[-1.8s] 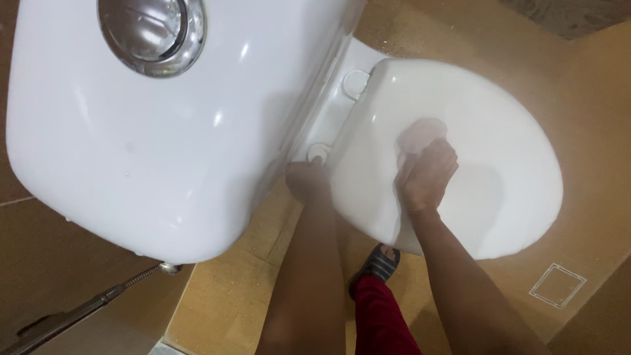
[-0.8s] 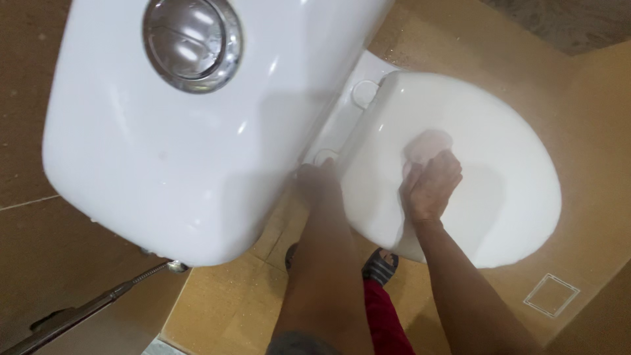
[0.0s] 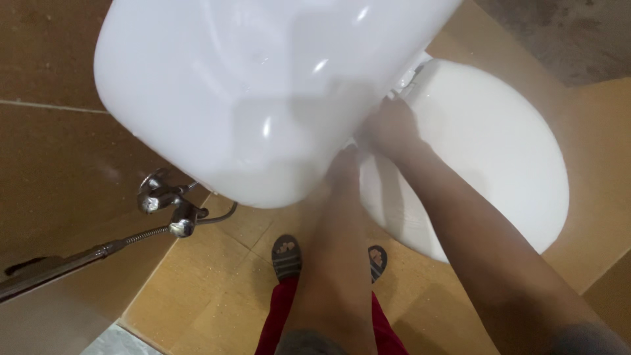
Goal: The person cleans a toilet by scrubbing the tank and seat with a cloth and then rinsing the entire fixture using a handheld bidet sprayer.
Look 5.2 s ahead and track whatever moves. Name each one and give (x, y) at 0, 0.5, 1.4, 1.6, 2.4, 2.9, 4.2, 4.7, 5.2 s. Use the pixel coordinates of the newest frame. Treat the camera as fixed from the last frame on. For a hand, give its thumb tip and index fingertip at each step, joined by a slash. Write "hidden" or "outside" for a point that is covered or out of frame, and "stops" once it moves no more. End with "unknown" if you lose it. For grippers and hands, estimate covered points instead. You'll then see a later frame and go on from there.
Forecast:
pale pink cloth: (370, 124) hidden hidden hidden (469, 122) (415, 116) outside outside outside
left hand: (351, 131)/(339, 143) (342, 121)/(334, 129) (330, 145)/(325, 145) (330, 156)/(324, 155) (404, 95)/(402, 97) (397, 100)/(396, 94) (283, 24)/outside (268, 31)/outside (233, 21)/outside
right hand: (361, 121)/(363, 105) (339, 102)/(348, 85) (335, 123)/(343, 96) (342, 133)/(344, 99) (449, 139)/(459, 108) (403, 131)/(412, 105) outside outside outside

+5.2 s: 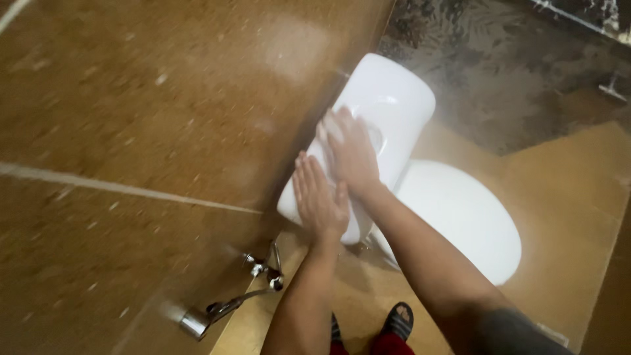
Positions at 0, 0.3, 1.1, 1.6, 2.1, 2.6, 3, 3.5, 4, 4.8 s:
pale pink cloth: (332, 126) (319, 162) (415, 105) (395, 141) (387, 146) (401, 94) (402, 121) (380, 154) (377, 161) (286, 218)
left hand: (341, 179)/(309, 156) (313, 183)/(293, 157) (383, 147)/(380, 112) (393, 145)/(397, 122) (387, 150)/(391, 126) (385, 150)/(390, 124) (377, 157)/(383, 132) (383, 151)/(389, 126) (380, 150)/(386, 120) (334, 159)/(330, 127)
right hand: (329, 143)/(324, 125) (311, 191)/(304, 162) (396, 117)/(408, 97) (395, 143)/(383, 143) (392, 149)/(387, 143) (401, 89)/(389, 88) (401, 136)/(398, 129) (373, 158)/(381, 157) (339, 199)/(349, 194) (277, 201)/(286, 185)

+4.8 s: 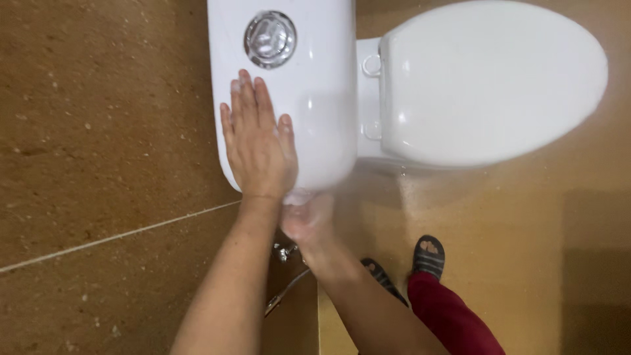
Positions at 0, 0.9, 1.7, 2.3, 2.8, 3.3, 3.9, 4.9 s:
pale pink cloth: (298, 199) hidden hidden (420, 172) (360, 156) (444, 158) (626, 155) outside
left hand: (285, 113)/(254, 76) (285, 118)/(253, 76) (283, 123)/(252, 80) (301, 155)/(268, 125) (397, 185)/(380, 165) (429, 181)/(406, 152) (514, 211)/(509, 172) (520, 157)/(505, 125)
right hand: (276, 189)/(277, 165) (343, 144)/(350, 129) (369, 162)/(372, 148) (422, 199)/(411, 185) (372, 179)/(360, 158) (446, 165)/(439, 139) (616, 150)/(606, 144) outside

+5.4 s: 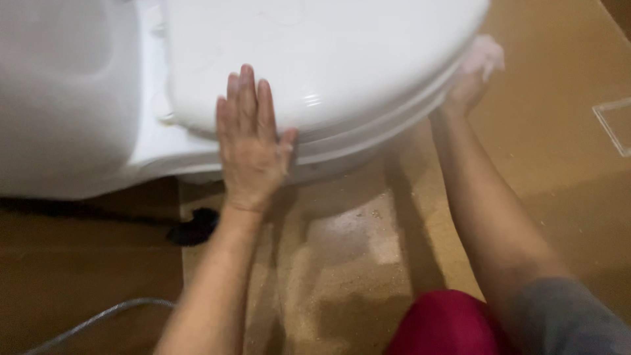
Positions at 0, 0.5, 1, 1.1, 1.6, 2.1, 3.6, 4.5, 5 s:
pale pink cloth: (483, 56) (298, 173) (228, 198) (159, 222) (267, 161) (277, 185) hidden hidden hidden
left hand: (293, 128)/(262, 82) (191, 226)/(138, 207) (195, 289)/(165, 272) (202, 293)/(181, 273) (221, 289)/(203, 270) (228, 280)/(216, 263) (296, 220)/(298, 212) (277, 232)/(281, 227) (271, 240)/(276, 234)
right hand: (466, 34)/(456, 31) (268, 180)/(270, 174) (196, 249)/(193, 238) (181, 256)/(177, 244) (279, 186)/(273, 175) (262, 203)/(254, 192) (325, 145)/(328, 139) (307, 167)/(311, 157) (302, 186)/(300, 174)

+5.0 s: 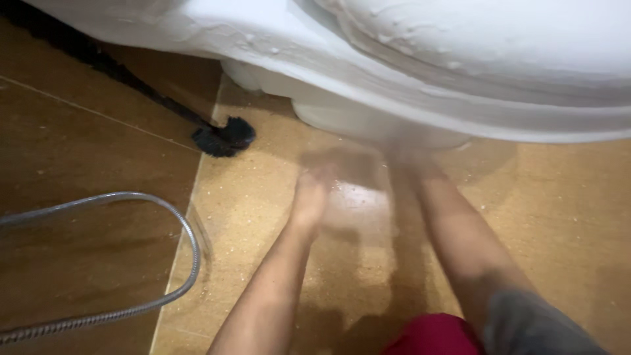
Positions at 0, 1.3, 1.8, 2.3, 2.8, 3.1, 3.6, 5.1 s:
pale pink cloth: hidden (291, 103) outside hidden hidden hidden hidden hidden
left hand: (330, 171)/(335, 166) (261, 187)/(278, 177) outside unknown
right hand: (387, 129)/(391, 113) (279, 151)/(256, 135) outside unknown

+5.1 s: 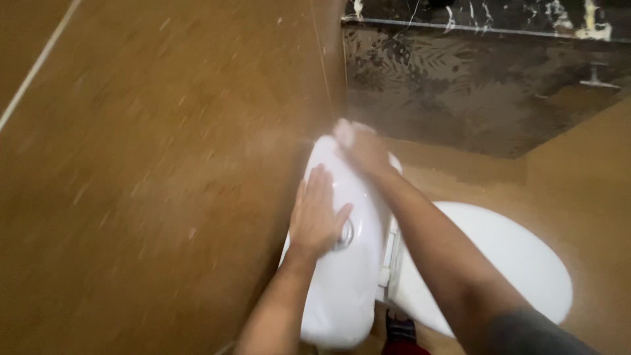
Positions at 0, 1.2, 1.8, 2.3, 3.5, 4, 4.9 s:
pale pink cloth: (347, 133) (363, 191) (323, 159) (322, 150) (326, 156) stops
left hand: (344, 203)/(321, 171) (366, 196)/(350, 158) (365, 197)/(348, 159) (366, 197)/(346, 159) (362, 194)/(343, 157) stops
right hand: (342, 146)/(347, 140) (358, 190)/(350, 189) (324, 150)/(318, 154) (314, 167)/(314, 164) (329, 167)/(321, 158) (332, 164)/(325, 152) (332, 156)/(331, 161)

